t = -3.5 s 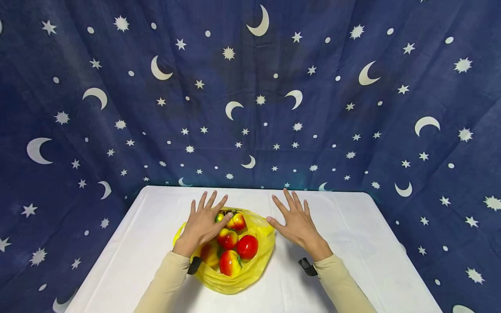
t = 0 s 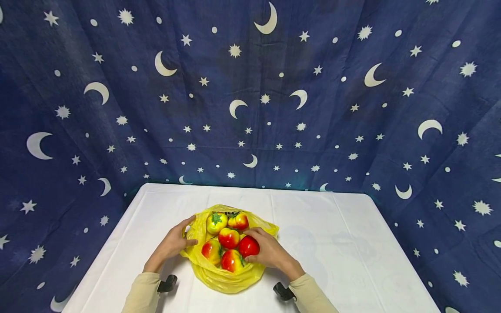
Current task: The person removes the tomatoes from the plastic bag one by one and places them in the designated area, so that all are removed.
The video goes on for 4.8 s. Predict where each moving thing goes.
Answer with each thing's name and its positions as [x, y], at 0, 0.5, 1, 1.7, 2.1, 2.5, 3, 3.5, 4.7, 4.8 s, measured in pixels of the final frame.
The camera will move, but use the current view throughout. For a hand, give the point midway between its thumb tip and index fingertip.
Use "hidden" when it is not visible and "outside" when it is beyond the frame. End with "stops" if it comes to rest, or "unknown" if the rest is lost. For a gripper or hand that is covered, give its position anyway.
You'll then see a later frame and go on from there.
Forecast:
red and yellow tomato: [249, 247] [249, 247] [250, 241] [251, 232] [256, 226] [263, 220] [270, 215] [277, 212] [286, 207] [287, 207]
right hand: [244, 248] [245, 248] [246, 242] [248, 234] [253, 228] [261, 222] [271, 215] [278, 211] [288, 207] [289, 206]

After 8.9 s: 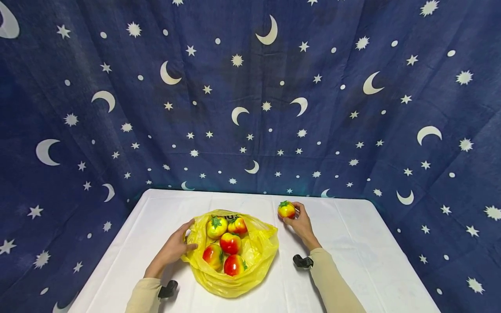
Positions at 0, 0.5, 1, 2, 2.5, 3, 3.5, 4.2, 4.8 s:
right hand: [290, 212] [289, 213] [289, 212] [292, 207] [289, 205] [283, 211] [272, 220] [257, 235] [246, 248]

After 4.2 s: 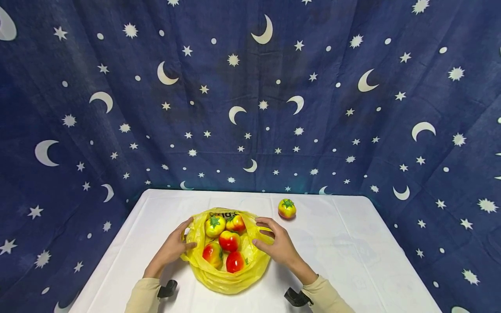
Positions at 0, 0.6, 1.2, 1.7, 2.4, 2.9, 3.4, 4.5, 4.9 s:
red and yellow tomato: [236, 263] [236, 263] [236, 263] [236, 263] [234, 264] [232, 265] [232, 265] [236, 259] [239, 252]
right hand: [256, 232] [245, 245] [241, 253] [240, 257] [237, 264] [233, 268] [232, 268] [236, 259] [238, 253]

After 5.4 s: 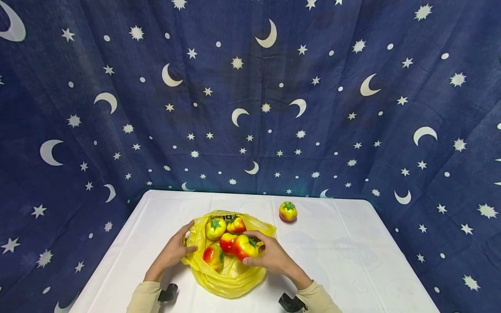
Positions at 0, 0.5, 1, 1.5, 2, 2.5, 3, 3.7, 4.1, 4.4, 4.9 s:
red and yellow tomato: [246, 248] [251, 242] [260, 231] [269, 223] [278, 218] [285, 213] [295, 210] [304, 208] [309, 207] stops
right hand: [244, 248] [250, 242] [260, 231] [269, 223] [278, 218] [285, 212] [294, 209] [303, 207] [309, 205] stops

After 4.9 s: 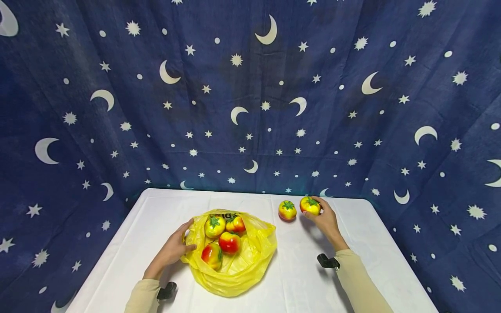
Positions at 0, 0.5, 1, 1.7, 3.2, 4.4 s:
right hand: [311, 206] [311, 206] [309, 210] [308, 211] [311, 208] [298, 205]

